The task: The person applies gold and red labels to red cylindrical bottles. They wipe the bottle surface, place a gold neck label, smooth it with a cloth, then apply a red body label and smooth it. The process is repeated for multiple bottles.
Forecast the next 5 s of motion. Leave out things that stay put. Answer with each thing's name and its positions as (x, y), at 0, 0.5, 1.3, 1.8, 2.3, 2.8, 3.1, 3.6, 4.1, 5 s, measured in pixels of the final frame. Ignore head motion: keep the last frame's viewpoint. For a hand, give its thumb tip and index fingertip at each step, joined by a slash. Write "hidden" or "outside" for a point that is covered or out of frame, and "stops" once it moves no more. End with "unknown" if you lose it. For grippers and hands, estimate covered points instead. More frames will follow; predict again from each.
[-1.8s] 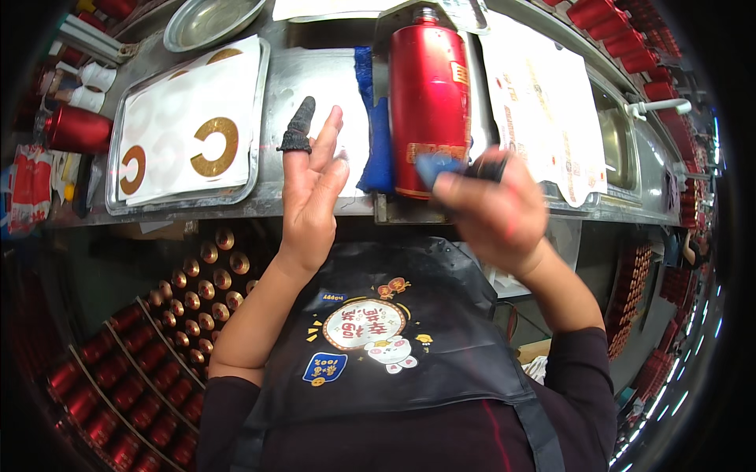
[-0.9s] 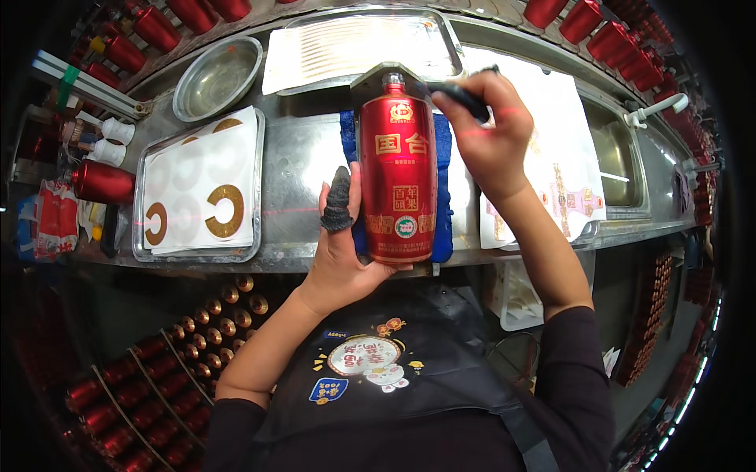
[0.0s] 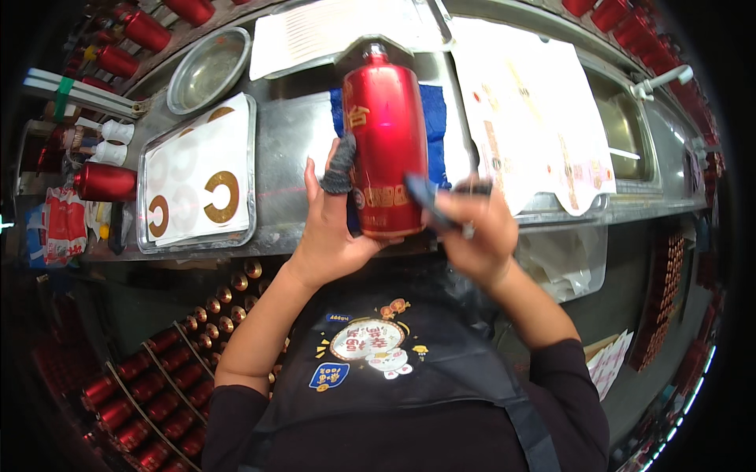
red bottle with gold lettering: (385, 146) (386, 146) (409, 162) (247, 382) (303, 362) hidden hidden hidden hidden hidden
dark blue scraper: (432, 203) (471, 162) (458, 233) (322, 283) (394, 234) (344, 247) (420, 262) (466, 219) (383, 266) (355, 180)
red bottle: (106, 183) (106, 183) (106, 183) (106, 183) (106, 183) (106, 183) (106, 183) (67, 269) (187, 201) (288, 184)
left hand: (401, 240)/(355, 144) (400, 233)/(378, 159) (376, 57)/(360, 45) (254, 384)/(243, 392) (304, 358)/(304, 364) (245, 364)/(255, 364) (94, 248)/(76, 280) (46, 273)/(42, 293) (86, 224)/(111, 196) (166, 113)/(154, 104)
right hand: (439, 218)/(448, 210) (468, 157)/(471, 155) (404, 255)/(435, 150) (323, 292)/(253, 249) (363, 230)/(319, 176) (348, 272)/(316, 214) (403, 277)/(382, 208) (445, 230)/(435, 171) (357, 286)/(328, 218) (334, 226)/(316, 128)

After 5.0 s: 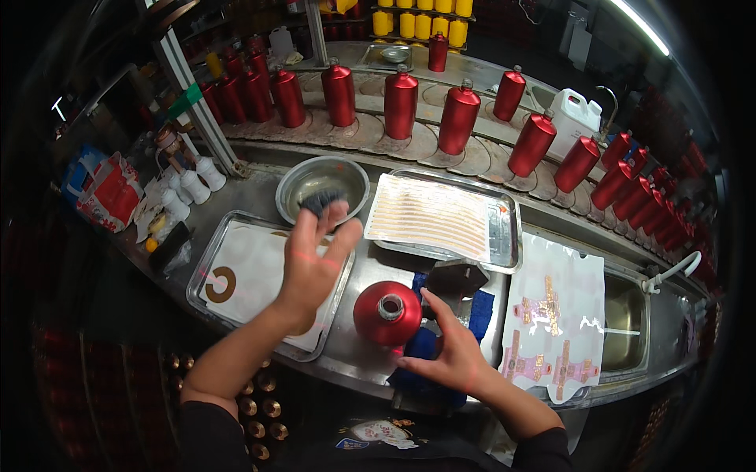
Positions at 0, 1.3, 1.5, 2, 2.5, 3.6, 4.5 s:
dark blue scraper: (432, 336) hidden hidden (448, 155) (555, 308) (515, 344) (478, 387)
red bottle: hidden (513, 143) (475, 133) (210, 167) (200, 201) stops
gold C-shaped label: (220, 284) (220, 284) (220, 284) (220, 284) (220, 284) (220, 284) (216, 263)
left hand: (355, 228)/(339, 205) (267, 148)/(238, 143) (275, 135)/(226, 129) (235, 171)/(186, 150) (206, 205)/(178, 210) (208, 269)/(184, 252) (205, 247)/(198, 244)
right hand: (405, 356)/(425, 294) (515, 119)/(526, 112) (478, 110)/(491, 97) (428, 174)/(431, 115) (555, 283)/(557, 258) (502, 348)/(513, 323) (461, 389)/(469, 355)

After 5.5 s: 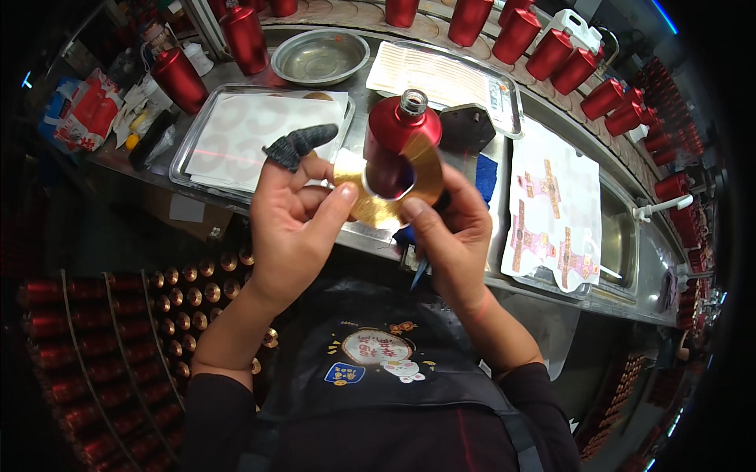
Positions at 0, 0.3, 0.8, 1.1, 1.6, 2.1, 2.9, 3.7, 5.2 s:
dark blue scraper: (425, 257) (467, 180) (457, 183) (458, 168) (454, 176) hidden hidden (463, 166) hidden
gold C-shaped label: (387, 189) (419, 134) (415, 143) (414, 143) (413, 144) (405, 143) (413, 146) (402, 128) (398, 143)
left hand: (348, 189)/(324, 135) (389, 142)/(368, 116) (398, 141)/(373, 102) (398, 140)/(383, 104) (402, 145)/(382, 107) (398, 145)/(378, 104) (399, 166)/(384, 135) (421, 184)/(412, 135) (380, 137)/(381, 112)
right hand: (406, 208)/(412, 165) (443, 142)/(452, 99) (436, 142)/(437, 110) (434, 139)/(441, 102) (429, 142)/(438, 103) (429, 139)/(433, 103) (420, 148)/(431, 105) (429, 112)/(419, 99) (410, 149)/(417, 117)

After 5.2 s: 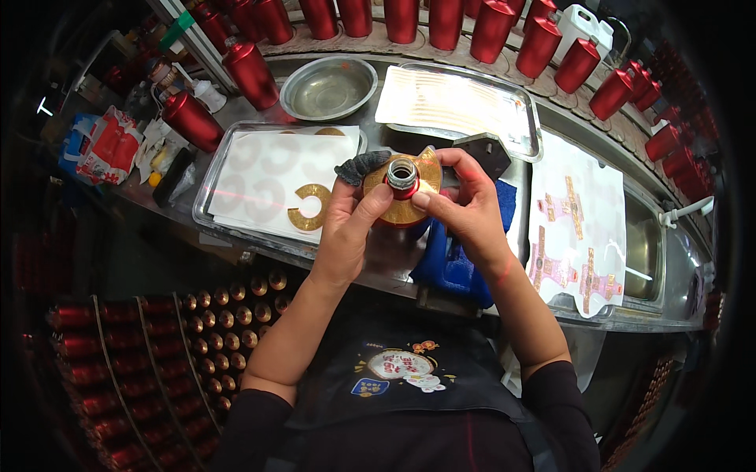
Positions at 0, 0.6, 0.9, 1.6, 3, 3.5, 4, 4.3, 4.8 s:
dark blue scraper: hidden hidden hidden hidden (460, 205) (445, 212) (467, 184) (440, 213) (412, 200)
red bottle: (402, 198) (400, 198) (403, 200) (396, 204) (390, 203) (391, 201) (394, 202) (396, 204) (399, 182)
gold C-shaped label: (403, 190) (402, 188) (408, 190) (397, 196) (391, 197) (391, 197) (394, 198) (401, 198) (403, 173)
left hand: (384, 187)/(385, 157) (400, 213)/(388, 166) (404, 221)/(374, 179) (414, 242)/(399, 163) (401, 211)/(388, 164) (390, 214)/(382, 165) (396, 222)/(388, 164) (408, 248)/(393, 173) (425, 217)/(385, 157)
right hand: (415, 196)/(423, 157) (418, 202)/(425, 159) (417, 199)/(426, 162) (423, 194)/(427, 160) (440, 171)/(431, 168) (431, 211)/(443, 190) (457, 181)/(464, 159) (449, 227)/(441, 221) (421, 223)/(400, 213)

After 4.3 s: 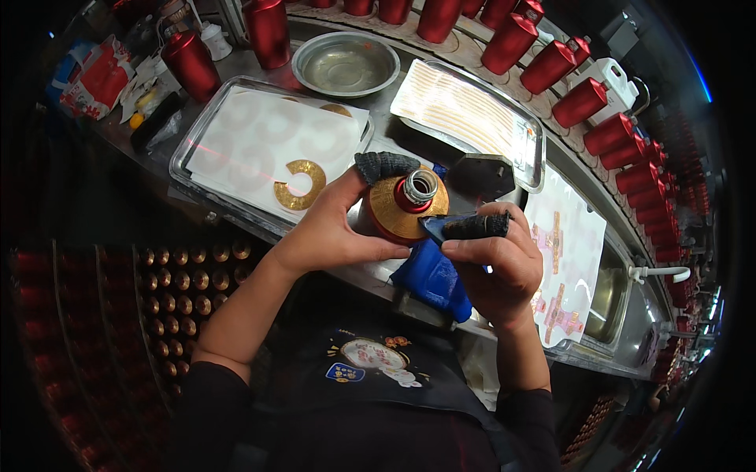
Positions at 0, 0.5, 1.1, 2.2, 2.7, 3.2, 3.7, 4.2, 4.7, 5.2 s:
dark blue scraper: (449, 230) (431, 214) (418, 227) (441, 232) (445, 230) (452, 231) (444, 234) (477, 215) (465, 249) (427, 178)
red bottle: (402, 208) (413, 187) (412, 197) (419, 202) (423, 200) (422, 199) (422, 203) (408, 219) (401, 226) (409, 239)
gold C-shaped label: (409, 203) (419, 179) (418, 191) (426, 195) (433, 191) (428, 192) (428, 194) (409, 216) (404, 226) (417, 241)
left hand: (405, 255)/(405, 175) (429, 228)/(407, 158) (442, 233)/(395, 170) (423, 238)/(411, 158) (423, 243)/(404, 161) (432, 245)/(418, 165) (440, 234)/(406, 175) (411, 262)/(408, 182) (404, 287)/(404, 186) (396, 282)/(413, 189)
right hand: (453, 245)/(452, 240) (432, 238)/(419, 226) (415, 259)/(404, 246) (433, 237)/(437, 228) (434, 237)/(441, 224) (441, 235)/(449, 223) (426, 264)/(423, 250) (465, 211)/(476, 198) (459, 227)/(474, 211) (414, 168)/(415, 150)

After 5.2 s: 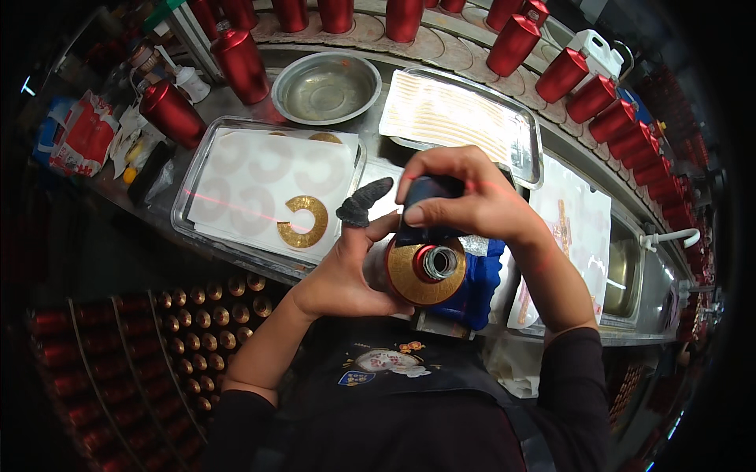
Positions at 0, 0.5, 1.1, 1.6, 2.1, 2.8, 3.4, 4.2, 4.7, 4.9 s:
dark blue scraper: (428, 210) (478, 186) (454, 274) (498, 282) (482, 322) (486, 309) (484, 316) (486, 319) (512, 305) (516, 303)
red bottle: (418, 267) (423, 255) (437, 226) (435, 197) (477, 252) (469, 249) (467, 254) stops
gold C-shaped label: (426, 268) (432, 253) (443, 215) (447, 172) (498, 195) (477, 194) (478, 204) (482, 202) (480, 195) (480, 195)
left hand: (412, 310)/(416, 216) (424, 300)/(412, 210) (454, 265)/(411, 207) (445, 244)/(400, 189) (514, 274)/(460, 220) (497, 259)/(445, 223) (487, 286)/(454, 214) (485, 276)/(447, 203) (381, 124)/(353, 125) (370, 124)/(349, 126)
right hand: (414, 203)/(411, 182) (458, 198)/(463, 181) (437, 294)/(434, 296) (504, 269)/(502, 255) (450, 323)/(505, 266) (458, 321)/(490, 257) (458, 324)/(490, 262) (455, 323)/(496, 264) (497, 308)/(509, 263) (501, 305)/(515, 262)

